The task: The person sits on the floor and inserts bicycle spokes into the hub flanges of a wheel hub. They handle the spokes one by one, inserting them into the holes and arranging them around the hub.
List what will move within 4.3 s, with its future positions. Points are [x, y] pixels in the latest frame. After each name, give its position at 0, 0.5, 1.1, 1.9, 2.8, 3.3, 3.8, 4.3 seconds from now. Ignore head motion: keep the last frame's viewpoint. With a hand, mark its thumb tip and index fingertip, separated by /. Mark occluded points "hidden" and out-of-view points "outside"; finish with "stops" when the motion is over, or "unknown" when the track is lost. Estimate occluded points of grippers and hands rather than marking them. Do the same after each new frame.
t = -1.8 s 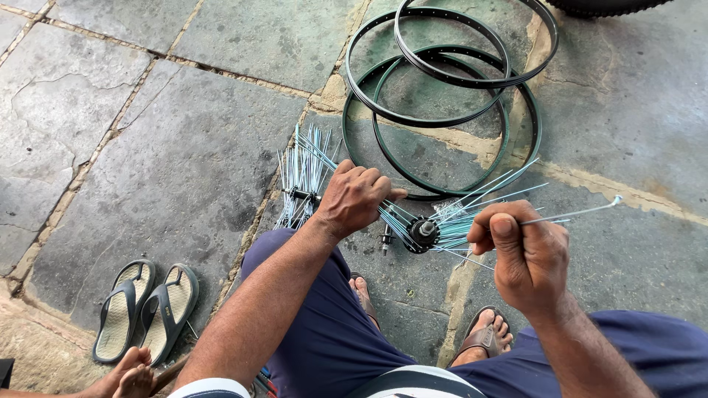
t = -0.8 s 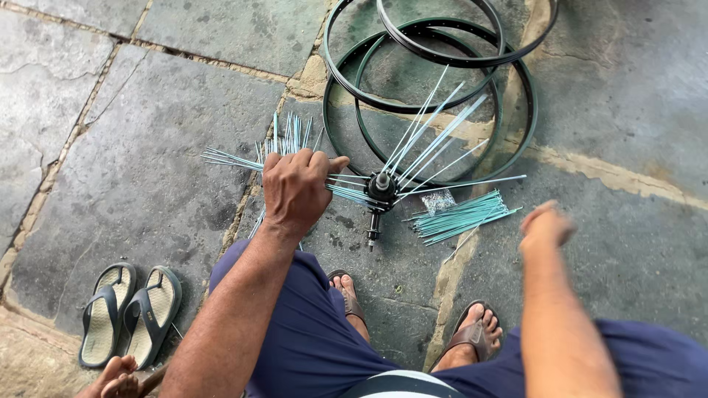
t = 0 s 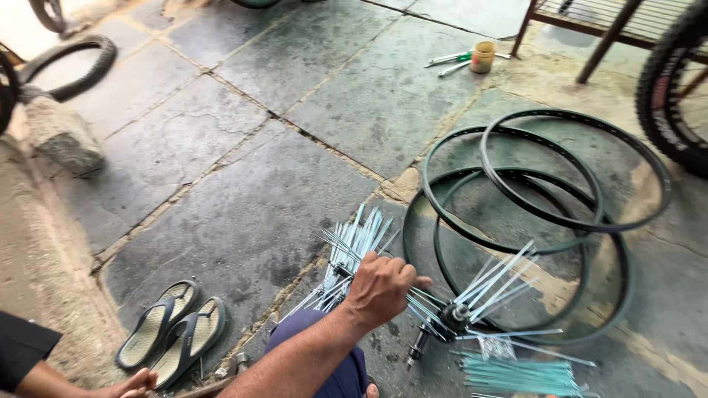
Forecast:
black wheel hub with spokes: [451, 318] [465, 326] [476, 337] stops
small bunch of spokes: hidden outside outside [651, 387] [617, 378] [593, 371] [557, 358] [561, 368]
left hand: [428, 278]/[398, 286] [441, 284]/[411, 290] [453, 290]/[421, 292] stops
right hand: [531, 351]/[539, 378] [688, 388]/[673, 394] outside [624, 370]/[597, 373] [589, 369]/[581, 351] [568, 362]/[562, 346] [540, 363]/[546, 333] [551, 373]/[544, 359]

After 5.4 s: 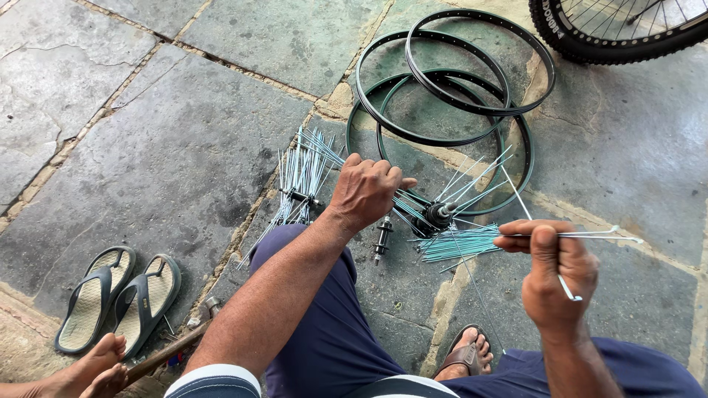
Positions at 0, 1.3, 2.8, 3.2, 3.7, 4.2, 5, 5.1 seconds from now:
black wheel hub with spokes: [435, 216] [434, 215] [429, 223] [427, 234] stops
small bunch of spokes: [537, 235] [514, 240] [535, 241] [566, 226] [517, 220] [512, 217] hidden hidden
left hand: [413, 181]/[383, 191] [412, 180]/[384, 189] [410, 184]/[382, 192] [413, 192]/[383, 196] stops
right hand: [544, 229]/[522, 229] [511, 236]/[495, 234] [538, 226]/[523, 213] [575, 227]/[535, 223] [514, 214]/[486, 216] [510, 212]/[483, 214] [462, 237]/[465, 213] [473, 236]/[470, 212]

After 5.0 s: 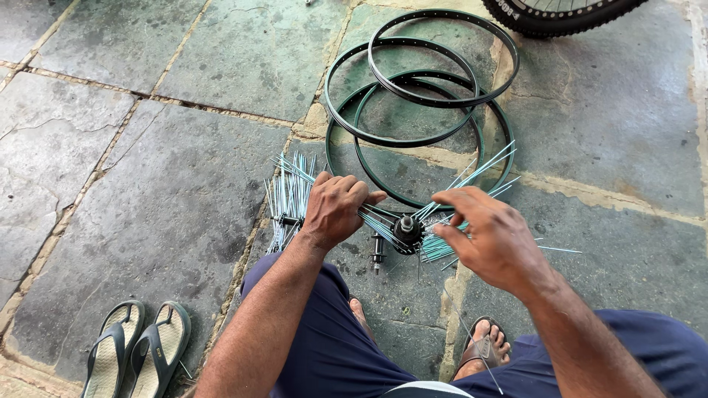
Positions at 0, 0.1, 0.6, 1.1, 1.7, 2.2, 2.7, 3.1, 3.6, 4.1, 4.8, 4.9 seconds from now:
black wheel hub with spokes: [407, 231] [407, 229] [407, 229] [396, 226] [390, 232] [383, 227] [379, 240] [371, 248] [371, 248] [371, 247] [365, 251] [364, 251]
small bunch of spokes: hidden hidden hidden hidden [463, 265] [489, 247] [591, 137] [447, 167] [416, 173] [404, 181] [397, 175] [388, 190]
left hand: [384, 195]/[357, 204] [384, 194]/[356, 205] [383, 194]/[357, 203] [370, 193]/[341, 204] [367, 201]/[339, 208] [362, 193]/[334, 203] [369, 202]/[340, 205] [367, 208]/[337, 209] [366, 207]/[336, 208] [366, 207]/[336, 208] [362, 206]/[331, 208] [361, 205]/[331, 208]
right hand: [438, 229]/[438, 206] [447, 226]/[440, 204] [442, 247]/[437, 251] [558, 164]/[569, 161] [460, 251]/[479, 253] [486, 236]/[487, 239] [667, 143]/[641, 148] [429, 181]/[419, 191] [405, 194]/[403, 196] [390, 211]/[399, 196] [402, 197]/[387, 176] [392, 210]/[384, 187]

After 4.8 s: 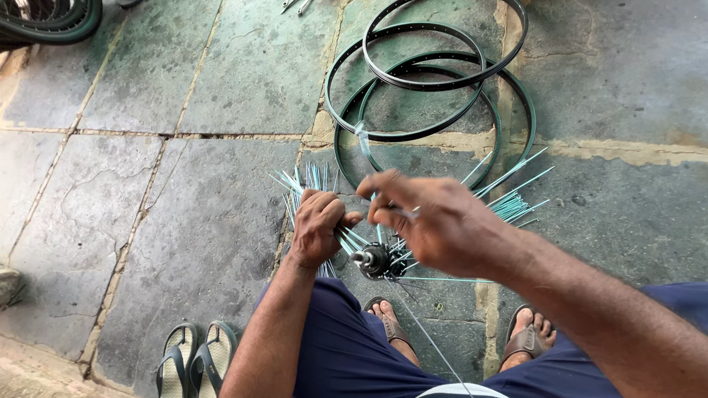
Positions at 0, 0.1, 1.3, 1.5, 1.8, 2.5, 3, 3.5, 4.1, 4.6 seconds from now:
black wheel hub with spokes: [376, 260] [374, 261] [372, 270] [372, 269] [371, 271] [371, 272] [373, 271] [380, 260] [419, 230] [424, 209]
small bunch of spokes: [376, 186] [370, 203] [368, 224] [363, 224] [352, 233] [353, 233] [354, 233] [496, 172] outside [551, 145]
left hand: [365, 215]/[335, 221] [363, 215]/[335, 222] [361, 220]/[331, 223] [358, 218]/[333, 222] [359, 218]/[333, 219] [357, 218]/[334, 221] [361, 219]/[334, 223] [365, 216]/[338, 219] [417, 190]/[392, 188] [420, 161]/[403, 153]
right hand: [386, 207]/[366, 188] [377, 223]/[365, 199] [372, 246]/[365, 227] [370, 249]/[359, 226] [378, 246]/[354, 231] [373, 251]/[351, 227] [380, 242]/[360, 232] [483, 178]/[469, 165] outside [539, 157]/[522, 151]

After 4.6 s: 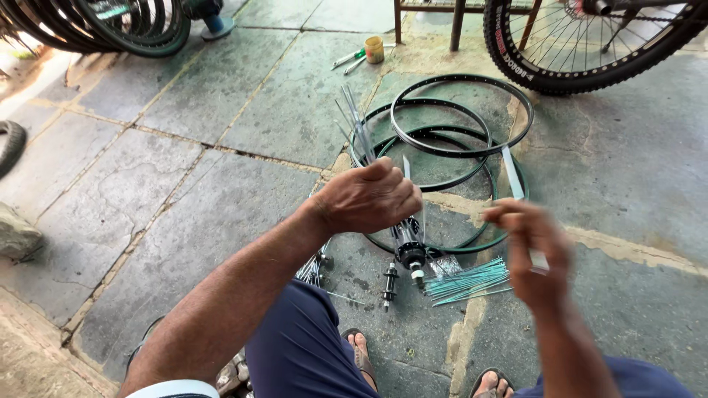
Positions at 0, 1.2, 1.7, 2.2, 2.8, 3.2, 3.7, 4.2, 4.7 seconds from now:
black wheel hub with spokes: [409, 245] [431, 246] [430, 243] [439, 225] [419, 214] [380, 212] [434, 267] [420, 289] [476, 290]
small bunch of spokes: [522, 210] [393, 242] [447, 192] [479, 192] [394, 265] [468, 236] [574, 193] [546, 218] [625, 200]
left hand: [413, 203]/[400, 194] [448, 198]/[427, 175] [445, 190]/[422, 168] [452, 153]/[425, 151] [441, 129]/[406, 137] [340, 163]/[328, 165] [388, 271]/[397, 225] outside [475, 306]/[485, 261]
right hand: [511, 218]/[499, 211] [436, 236]/[406, 240] [444, 232]/[434, 221] [470, 220]/[460, 204] [476, 232]/[405, 257] [455, 281]/[458, 281] [551, 254]/[553, 260] [521, 276]/[529, 282] [578, 276]/[590, 270]

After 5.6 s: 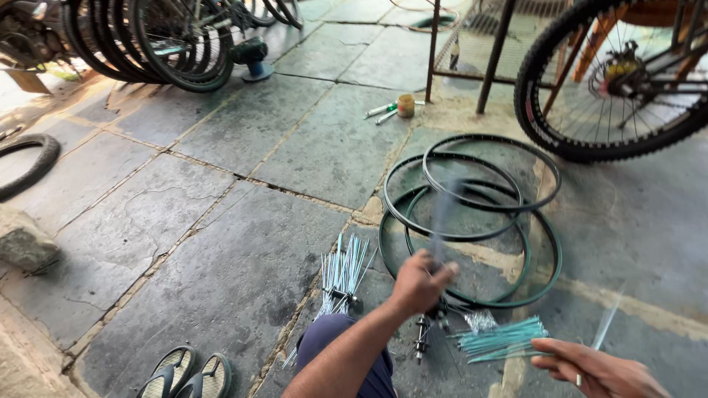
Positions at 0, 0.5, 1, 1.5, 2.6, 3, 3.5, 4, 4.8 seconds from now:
black wheel hub with spokes: [434, 304] [421, 288] [424, 295] [420, 291] [416, 298] [410, 294] [411, 303] [397, 293] [407, 288]
small bunch of spokes: [595, 345] [538, 310] [512, 310] [499, 322] [483, 283] [463, 277] [455, 275] [449, 274] [453, 268]
left hand: [456, 269]/[443, 276] [409, 243]/[417, 265] [414, 246]/[421, 269] [408, 243]/[414, 266] [408, 249]/[417, 271] [399, 247]/[408, 269] [407, 253]/[413, 275] [384, 246]/[391, 268] [391, 242]/[398, 264]
right hand: [567, 368]/[546, 339] [571, 318]/[562, 296] [523, 302]/[515, 292] [513, 331]/[508, 316] [501, 267]/[497, 264] [473, 265]/[469, 261] [428, 284]/[428, 260] [515, 355]/[526, 381] [541, 344]/[541, 339]

